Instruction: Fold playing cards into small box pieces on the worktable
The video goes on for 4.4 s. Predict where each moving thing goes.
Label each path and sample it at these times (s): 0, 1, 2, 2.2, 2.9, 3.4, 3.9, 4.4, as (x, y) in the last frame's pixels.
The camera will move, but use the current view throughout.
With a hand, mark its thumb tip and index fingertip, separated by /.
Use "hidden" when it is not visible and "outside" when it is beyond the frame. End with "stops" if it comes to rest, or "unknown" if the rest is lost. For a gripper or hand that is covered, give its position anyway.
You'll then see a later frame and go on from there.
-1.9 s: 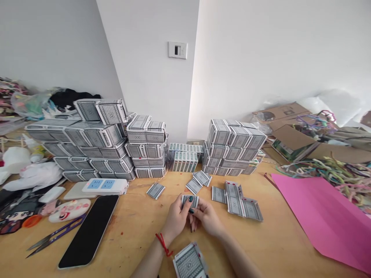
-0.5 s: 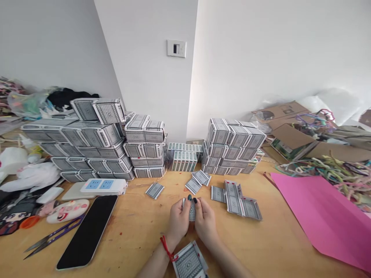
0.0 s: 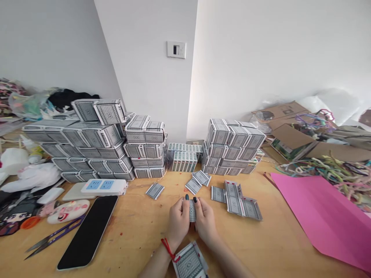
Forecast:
folded grey playing card: (191, 210) (191, 202) (193, 201) (193, 201) (189, 208) (188, 208) (177, 188) (175, 187)
left hand: (188, 200)/(190, 209) (194, 203)/(191, 209) (188, 199)/(188, 208) (192, 203)/(187, 211) (186, 199)/(186, 206) (182, 197)/(182, 210) (172, 190)/(175, 189) (173, 190)/(168, 181)
right hand: (196, 200)/(195, 211) (198, 198)/(196, 203) (200, 198)/(196, 198) (200, 198)/(197, 201) (192, 203)/(188, 206) (192, 202)/(190, 212) (196, 197)/(193, 185) (196, 198)/(195, 185)

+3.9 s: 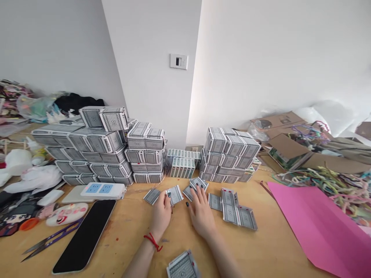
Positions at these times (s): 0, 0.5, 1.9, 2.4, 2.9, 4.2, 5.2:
folded grey playing card: (174, 195) (173, 194) hidden hidden hidden hidden (162, 206)
folded grey playing card: (189, 192) (189, 197) (183, 203) (185, 202) (184, 211) stops
folded grey playing card: (199, 184) (202, 186) (189, 191) (196, 192) stops
folded grey playing card: hidden (183, 204) hidden (174, 198) (178, 198) (176, 198) (173, 210)
partly assembled playing-card box: (183, 267) (183, 267) (183, 267) (183, 267) (187, 275) (181, 261) (180, 259)
left hand: (169, 196)/(172, 195) (170, 196)/(166, 187) (176, 212)/(180, 198) (174, 204)/(178, 195) (168, 204)/(174, 196) (172, 206)/(177, 200) (179, 171)/(175, 174)
right hand: (192, 204)/(191, 191) (192, 205)/(192, 191) (190, 211)/(189, 199) (192, 210)/(188, 215) (191, 241)/(187, 247) (197, 225)/(192, 235) (198, 226)/(192, 237)

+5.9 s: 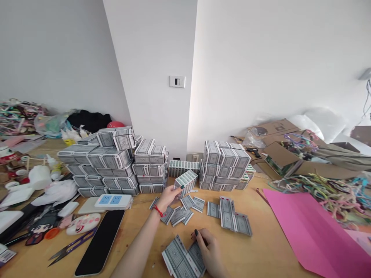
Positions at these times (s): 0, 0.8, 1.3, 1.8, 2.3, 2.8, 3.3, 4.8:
plastic-wrapped pack of card decks: (186, 183) (187, 185) (187, 186) (186, 188) (188, 191) (187, 188) (186, 188) (187, 191)
left hand: (182, 187)/(181, 192) (187, 210)/(196, 202) (179, 200)/(179, 189) (179, 200)/(181, 198) (180, 202)/(182, 206) (183, 203)/(188, 190) (186, 203)/(189, 192) (177, 198)/(180, 204)
right hand: (198, 231)/(193, 241) (190, 209)/(186, 193) (194, 201)/(193, 194) (192, 204)/(192, 190) (204, 203)/(194, 195) (191, 205)/(188, 203) (192, 204)/(187, 198) (200, 191)/(195, 191)

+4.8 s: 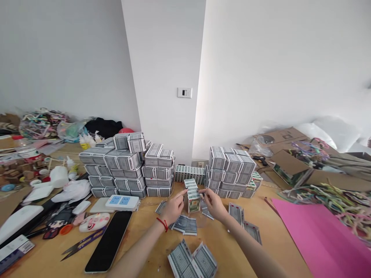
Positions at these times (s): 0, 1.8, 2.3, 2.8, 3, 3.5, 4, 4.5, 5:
plastic-wrapped pack of card decks: (192, 195) (187, 191) (195, 182) stops
green card deck box: (194, 205) hidden hidden (161, 246) (177, 226) (184, 224) (188, 214) (187, 213) (189, 210)
right hand: (205, 196)/(201, 196) (190, 198)/(186, 187) (188, 187)/(188, 179) (188, 206)/(188, 213) (191, 216)/(189, 227) (190, 220)/(189, 225) (196, 210)/(193, 214) (196, 213)/(195, 209) (197, 214)/(195, 212)

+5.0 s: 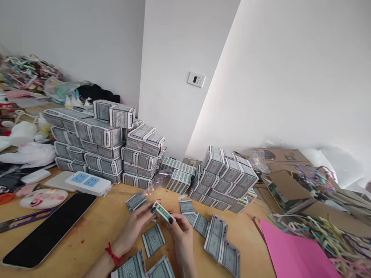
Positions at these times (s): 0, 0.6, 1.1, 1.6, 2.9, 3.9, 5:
left hand: (154, 211)/(158, 201) (151, 214)/(157, 204) (151, 216)/(155, 202) (156, 221)/(161, 204) (156, 214)/(160, 204) (152, 217)/(158, 207) (155, 211)/(154, 218)
right hand: (172, 221)/(170, 218) (169, 222)/(165, 220) (175, 217)/(167, 220) (173, 220)/(172, 209) (170, 222)/(170, 211) (167, 221)/(168, 213) (164, 227)/(173, 208)

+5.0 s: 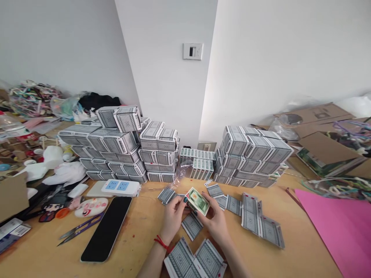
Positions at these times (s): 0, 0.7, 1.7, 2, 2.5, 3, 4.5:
green card deck box: (198, 202) (212, 197) (201, 214) (201, 213) (201, 217) (212, 204) (206, 208)
left hand: (187, 201)/(188, 207) (183, 199)/(181, 206) (177, 198)/(180, 189) (182, 200)/(184, 198) (187, 207)/(191, 209) (180, 201)/(182, 201) (191, 208)/(189, 219)
right hand: (199, 213)/(203, 195) (224, 196)/(213, 194) (204, 206)/(205, 214) (204, 206)/(205, 213) (203, 209)/(205, 216) (216, 200)/(216, 206) (214, 199)/(210, 210)

